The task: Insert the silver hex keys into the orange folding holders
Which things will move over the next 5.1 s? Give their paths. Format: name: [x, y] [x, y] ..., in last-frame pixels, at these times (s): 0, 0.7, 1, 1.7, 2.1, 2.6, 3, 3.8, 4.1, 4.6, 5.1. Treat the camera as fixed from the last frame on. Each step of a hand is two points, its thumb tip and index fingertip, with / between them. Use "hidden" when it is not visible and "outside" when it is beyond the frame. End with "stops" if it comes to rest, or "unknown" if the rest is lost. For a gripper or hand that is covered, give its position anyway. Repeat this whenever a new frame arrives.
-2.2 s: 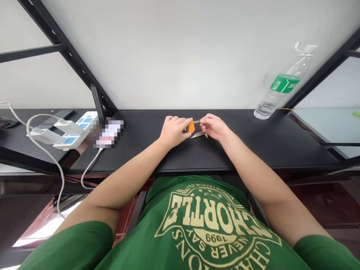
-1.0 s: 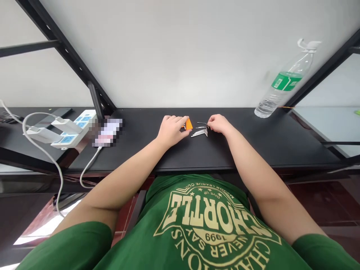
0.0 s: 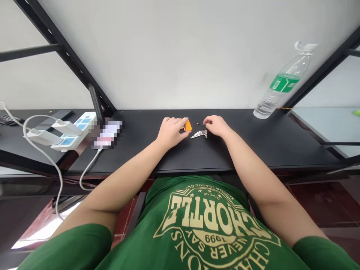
largest silver hex key: [197, 136] [197, 136] [195, 135] [194, 127] [194, 126] [195, 134] [192, 134] [188, 135] [188, 135] [188, 136] [192, 139]
left hand: [189, 130]/[188, 121] [188, 132]/[188, 122] [187, 132]/[186, 121] [187, 128]/[185, 117] [188, 129]/[186, 117] [190, 135]/[191, 123] [189, 134]/[191, 123] [186, 134]/[188, 124] [186, 133]/[188, 124] [186, 133]/[188, 125] [189, 136]/[192, 130]
right hand: [207, 126]/[203, 126] [207, 130]/[202, 131] [203, 136]/[201, 138] [201, 129]/[201, 130] [201, 128]/[201, 130] [191, 134]/[192, 132] [187, 130]/[192, 130] [204, 134]/[202, 136] [204, 141]/[204, 140] [201, 136]/[200, 136] [196, 137]/[198, 136]

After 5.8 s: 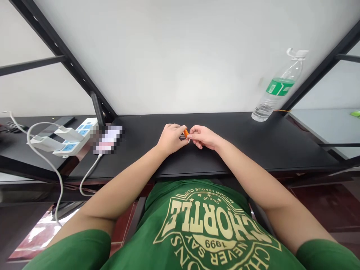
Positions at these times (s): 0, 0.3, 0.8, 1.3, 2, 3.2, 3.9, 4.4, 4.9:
medium silver hex key: [196, 137] [196, 137] [199, 138] [192, 136] [190, 136] [188, 138] stops
medium silver hex key: hidden hidden [198, 133] hidden hidden [196, 136] [192, 136] stops
right hand: [185, 137]/[191, 135] [198, 135]/[199, 136] [206, 144]/[206, 142] [200, 142]/[198, 140] [188, 134]/[193, 135] [202, 141]/[202, 139] [199, 141]/[198, 140] [199, 140]/[197, 140] [188, 134]/[192, 135]

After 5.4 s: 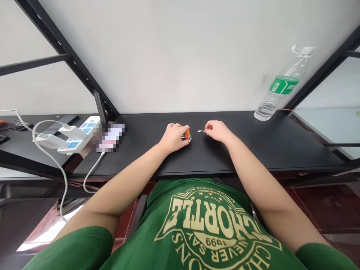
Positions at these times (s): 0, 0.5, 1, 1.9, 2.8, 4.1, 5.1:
small silver hex key: [201, 132] [201, 132] [197, 134] [193, 132] [192, 134] [191, 137] [190, 138]
thin silver hex key: [201, 130] [201, 130] hidden hidden hidden [204, 132] [193, 135]
right hand: [205, 132]/[205, 132] [207, 135]/[206, 135] [203, 142]/[203, 140] [193, 132]/[197, 132] [189, 132]/[194, 131] [209, 137]/[208, 137] [200, 139]/[198, 139]

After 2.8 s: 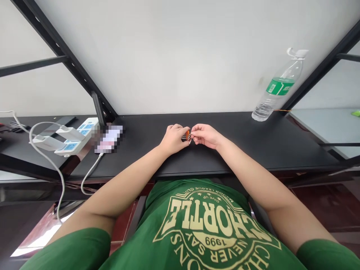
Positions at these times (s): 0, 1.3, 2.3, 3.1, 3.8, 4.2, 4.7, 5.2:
thin silver hex key: hidden [203, 133] [192, 135] [194, 137] [191, 136] stops
right hand: [188, 133]/[193, 132] [208, 137]/[207, 137] [199, 140]/[198, 140] [197, 140]/[199, 138] [187, 135]/[194, 134] [187, 136]/[190, 137] [188, 136]/[190, 138] [207, 136]/[206, 136]

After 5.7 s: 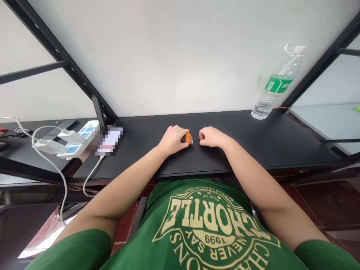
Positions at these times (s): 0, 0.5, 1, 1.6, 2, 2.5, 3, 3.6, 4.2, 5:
largest silver hex key: [191, 143] [192, 144] [192, 144] [192, 145] [192, 144] [192, 142] [191, 141] [195, 136] stops
large silver hex key: [191, 142] [192, 142] [192, 143] [192, 143] hidden hidden hidden hidden [191, 137] [197, 134]
smallest silver hex key: [199, 138] [193, 135] [193, 134] [191, 131] [190, 135] hidden hidden hidden hidden hidden
left hand: [188, 142]/[190, 133] [189, 143]/[191, 133] [190, 143]/[192, 134] [189, 142]/[191, 135] [189, 142]/[190, 137] [187, 141]/[186, 137] [187, 141]/[186, 138] [184, 139]/[180, 137] [187, 140]/[185, 137] [186, 138]/[183, 135]
right hand: [203, 143]/[202, 141] [197, 138]/[197, 138] [197, 137]/[197, 138] [189, 130]/[194, 132] [186, 135]/[193, 134] [188, 140]/[190, 137] [194, 145]/[190, 140] [203, 137]/[200, 135] [191, 139]/[189, 135] [199, 134]/[202, 134]

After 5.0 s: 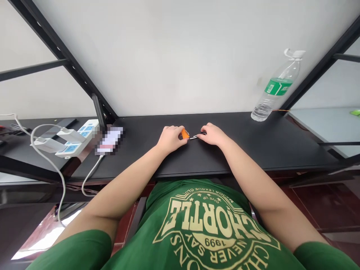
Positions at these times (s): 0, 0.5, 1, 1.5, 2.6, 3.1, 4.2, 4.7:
right hand: [199, 135]/[202, 135] [201, 139]/[199, 138] [189, 137]/[190, 137] [190, 135]/[191, 136] [190, 132]/[191, 133] [191, 136]/[190, 132] [191, 132]/[194, 131] [192, 130]/[196, 129]

